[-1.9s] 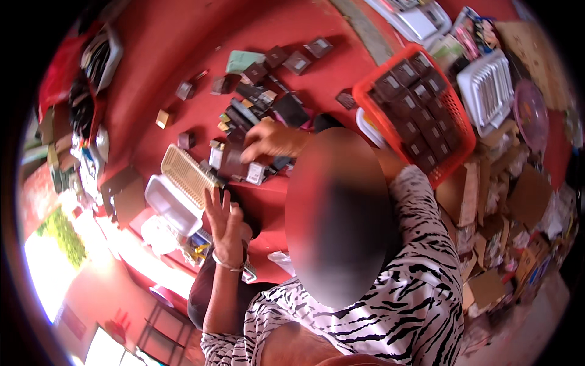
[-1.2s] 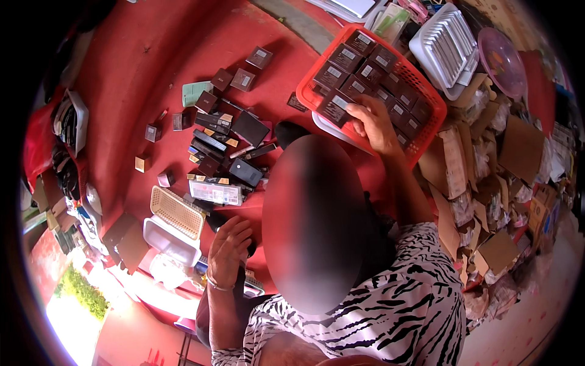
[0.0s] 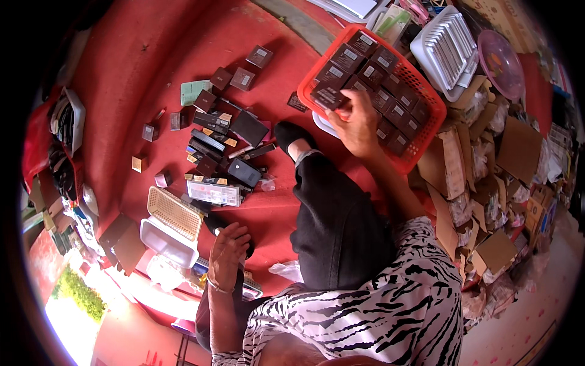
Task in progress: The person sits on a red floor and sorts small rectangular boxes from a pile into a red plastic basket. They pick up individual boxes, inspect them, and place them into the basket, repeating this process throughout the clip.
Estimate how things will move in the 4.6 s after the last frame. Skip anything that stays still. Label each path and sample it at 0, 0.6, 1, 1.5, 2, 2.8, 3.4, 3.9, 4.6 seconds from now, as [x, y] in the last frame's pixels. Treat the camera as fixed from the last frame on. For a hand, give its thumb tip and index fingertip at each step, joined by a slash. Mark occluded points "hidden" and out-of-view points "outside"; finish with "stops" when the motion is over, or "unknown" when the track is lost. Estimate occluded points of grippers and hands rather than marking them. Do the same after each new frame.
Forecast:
small dark brown box: [329, 96] [323, 99] [347, 105] [346, 116] [342, 110] [323, 96] [334, 108] [334, 108] [359, 103]
left hand: [232, 239]/[236, 225] [243, 243]/[243, 228] [244, 243]/[242, 228] [245, 245]/[242, 229] [244, 244]/[243, 229] [248, 245]/[248, 231] stops
right hand: [331, 109]/[345, 93] [322, 113]/[332, 90] [352, 122]/[364, 103] [345, 127]/[358, 112] [340, 124]/[353, 105] [323, 107]/[337, 89] [333, 121]/[347, 101] [331, 124]/[345, 106] [359, 117]/[370, 106]

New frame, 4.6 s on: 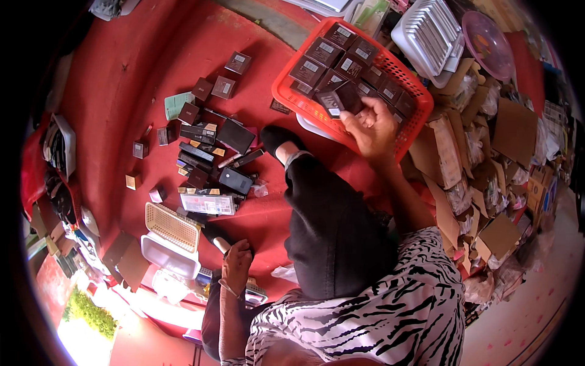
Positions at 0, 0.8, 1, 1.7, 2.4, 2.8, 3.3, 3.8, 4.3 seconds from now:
small dark brown box: [340, 100] [369, 99] [371, 99] [355, 116] [338, 120] [337, 120] [311, 101] [302, 97] [304, 94]
right hand: [341, 115]/[353, 101] [359, 122]/[377, 103] [363, 112]/[388, 94] [356, 135]/[350, 101] [334, 131]/[356, 111] [337, 136]/[351, 113] [323, 126]/[333, 104] [303, 114]/[317, 90] [305, 111]/[319, 92]

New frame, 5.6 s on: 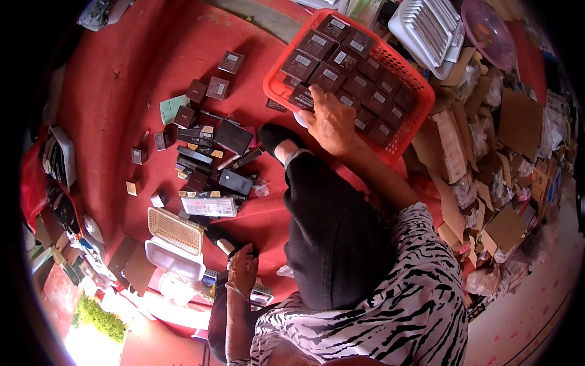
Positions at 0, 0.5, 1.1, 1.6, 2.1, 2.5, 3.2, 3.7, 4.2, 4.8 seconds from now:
small dark brown box: [303, 98] [307, 101] [312, 102] [311, 102] [311, 102] [311, 102] [321, 107] [329, 111] [320, 111] [322, 110]
right hand: [305, 114]/[317, 88] [314, 121]/[326, 90] [319, 118]/[325, 102] [308, 121]/[318, 105] [353, 112]/[363, 104] [348, 143]/[347, 137] [312, 115]/[339, 103] [335, 118]/[348, 103] [318, 126]/[331, 103] [322, 125]/[333, 100]

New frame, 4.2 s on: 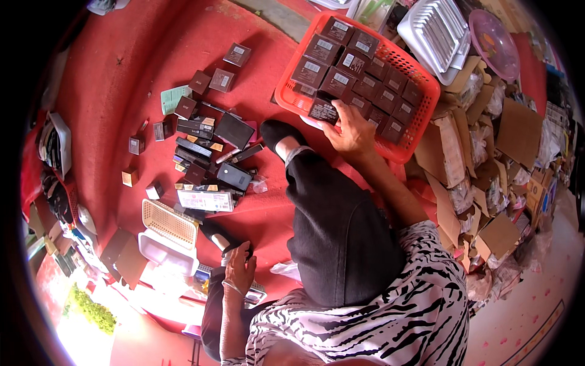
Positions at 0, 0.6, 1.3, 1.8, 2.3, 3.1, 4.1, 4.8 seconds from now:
small dark brown box: [324, 108] [326, 108] [337, 114] [329, 111] [321, 106] [326, 102] [330, 97] [329, 108]
right hand: [321, 123]/[335, 101] [325, 122]/[338, 99] [347, 128]/[354, 105] [330, 125]/[342, 102] [325, 121]/[333, 100] [329, 116]/[339, 92] [343, 100]/[351, 86] [343, 103]/[350, 116]

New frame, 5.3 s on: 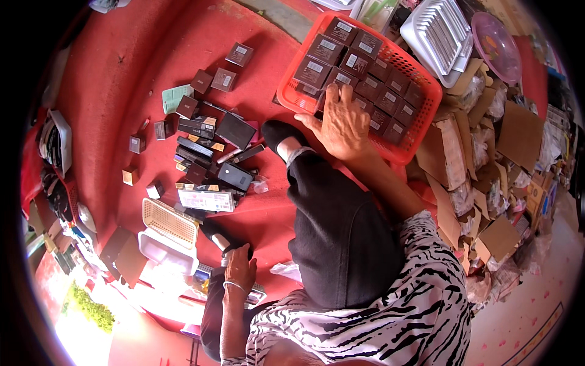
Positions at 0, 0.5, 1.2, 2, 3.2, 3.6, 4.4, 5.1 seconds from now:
small dark brown box: [224, 80] [224, 80] [224, 80] [224, 80] [224, 80] [235, 74] [197, 133] [190, 240]
left hand: [253, 261]/[246, 245] [253, 259]/[246, 243] [253, 261]/[246, 245] [252, 261]/[246, 246] [237, 274]/[223, 254] [254, 261]/[243, 244] [233, 256]/[207, 236] [199, 251]/[156, 238]
right hand: [305, 118]/[334, 92] [335, 118]/[345, 102] [327, 125]/[336, 98] [325, 117]/[339, 97] [287, 77]/[286, 51] [233, 74]/[220, 61] [201, 130]/[196, 132] [204, 250]/[204, 246]

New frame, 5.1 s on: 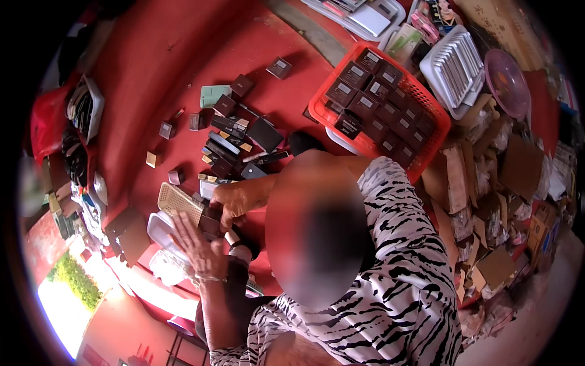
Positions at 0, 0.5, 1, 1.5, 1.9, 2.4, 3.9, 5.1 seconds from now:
small dark brown box: [211, 221] [220, 223] [328, 108] [329, 109] stops
left hand: [219, 231]/[180, 211] [212, 228]/[211, 214] [218, 232]/[208, 214] [224, 237]/[212, 217] [227, 237]/[205, 215] [227, 240]/[206, 217] [236, 240]/[212, 218] [240, 244]/[221, 218]
right hand: [224, 230]/[224, 227] [227, 228]/[225, 213] [327, 114]/[336, 100] [327, 118]/[338, 96] [330, 110]/[343, 98] [325, 114]/[336, 97] [344, 127]/[358, 107] [348, 133]/[358, 110]

